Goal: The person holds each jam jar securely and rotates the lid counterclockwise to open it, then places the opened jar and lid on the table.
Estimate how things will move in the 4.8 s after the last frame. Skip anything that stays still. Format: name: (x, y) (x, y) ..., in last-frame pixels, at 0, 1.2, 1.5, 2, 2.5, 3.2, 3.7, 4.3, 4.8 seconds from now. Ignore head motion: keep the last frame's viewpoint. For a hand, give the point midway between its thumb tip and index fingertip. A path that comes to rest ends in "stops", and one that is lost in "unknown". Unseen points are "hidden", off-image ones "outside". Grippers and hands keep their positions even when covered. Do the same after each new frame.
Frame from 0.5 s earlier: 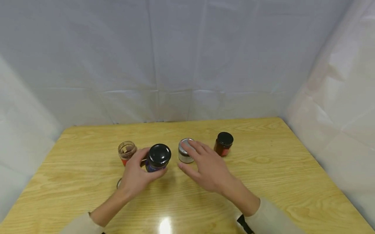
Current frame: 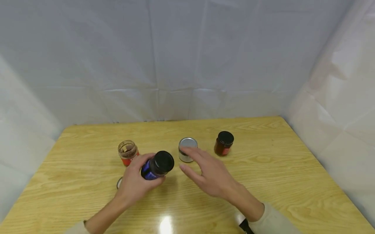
glass jam jar with blue label: (152, 168) (160, 188) (159, 190) (159, 189) (159, 191) (159, 191) (159, 194) stops
black jar lid with white inside: (163, 162) (174, 180) (174, 184) (173, 182) (174, 187) (174, 185) (174, 192) (175, 190) (175, 188)
left hand: (159, 164) (163, 184) (165, 187) (163, 186) (163, 189) stops
right hand: (176, 155) (162, 178) (162, 182) (164, 175) (163, 186) (165, 182) (166, 191) (163, 188) (165, 182)

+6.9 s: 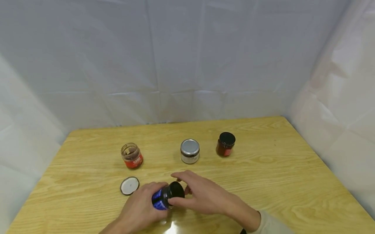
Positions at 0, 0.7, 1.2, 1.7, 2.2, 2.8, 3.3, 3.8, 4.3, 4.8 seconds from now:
glass jam jar with blue label: (162, 198) (162, 198) (162, 199) (163, 199) (163, 200) (163, 200) (163, 199) (163, 200) (163, 198) (163, 190)
black jar lid with white inside: (176, 191) (176, 191) (176, 194) (176, 192) (178, 195) (177, 195) (177, 192) (177, 195) (180, 188) (184, 181)
right hand: (166, 186) (164, 187) (164, 192) (165, 187) (166, 194) (165, 194) (166, 187) (167, 194) (170, 187) (174, 179)

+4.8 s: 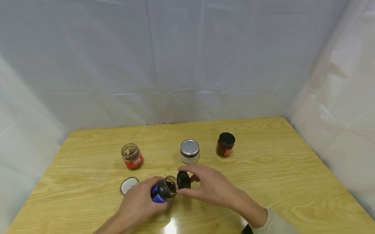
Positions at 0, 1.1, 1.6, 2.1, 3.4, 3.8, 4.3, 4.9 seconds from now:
glass jam jar with blue label: (163, 190) (161, 165) (163, 161) (163, 156) (162, 151) stops
left hand: (164, 189) (159, 165) (161, 161) (160, 155) (160, 151) (156, 152) (153, 163) (151, 175)

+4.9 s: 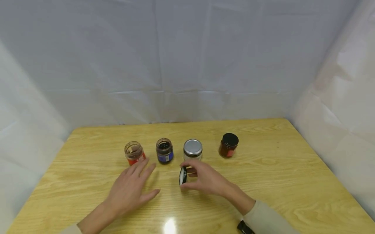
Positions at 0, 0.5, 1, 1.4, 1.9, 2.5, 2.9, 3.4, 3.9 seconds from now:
black jar lid with white inside: (183, 176) (173, 180) (169, 182) (169, 181) (165, 183) stops
left hand: (154, 174) (153, 180) (152, 183) (150, 183) (150, 184) (150, 185) (150, 186) (152, 186) (156, 180)
right hand: (176, 173) (167, 177) (164, 179) (165, 178) (163, 181) (160, 181) (160, 180) (171, 171) (188, 159)

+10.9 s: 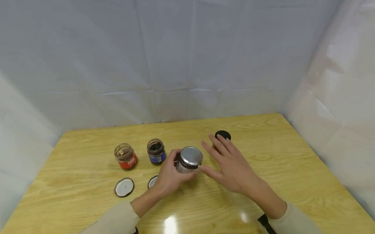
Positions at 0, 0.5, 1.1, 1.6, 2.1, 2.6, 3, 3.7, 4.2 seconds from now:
glass jam jar with white label: (187, 163) (187, 170) (186, 178) (185, 181) (183, 186) (183, 190) (184, 186) (183, 188) (183, 191)
silver jar lid: (192, 157) (195, 163) (196, 172) (195, 176) (193, 180) (194, 185) (194, 180) (194, 183) (194, 187)
left hand: (186, 160) (187, 167) (185, 175) (184, 179) (184, 183) (186, 188) (184, 183) (184, 186) (185, 190)
right hand: (197, 153) (193, 158) (185, 165) (183, 171) (182, 177) (183, 183) (184, 176) (183, 180) (185, 185)

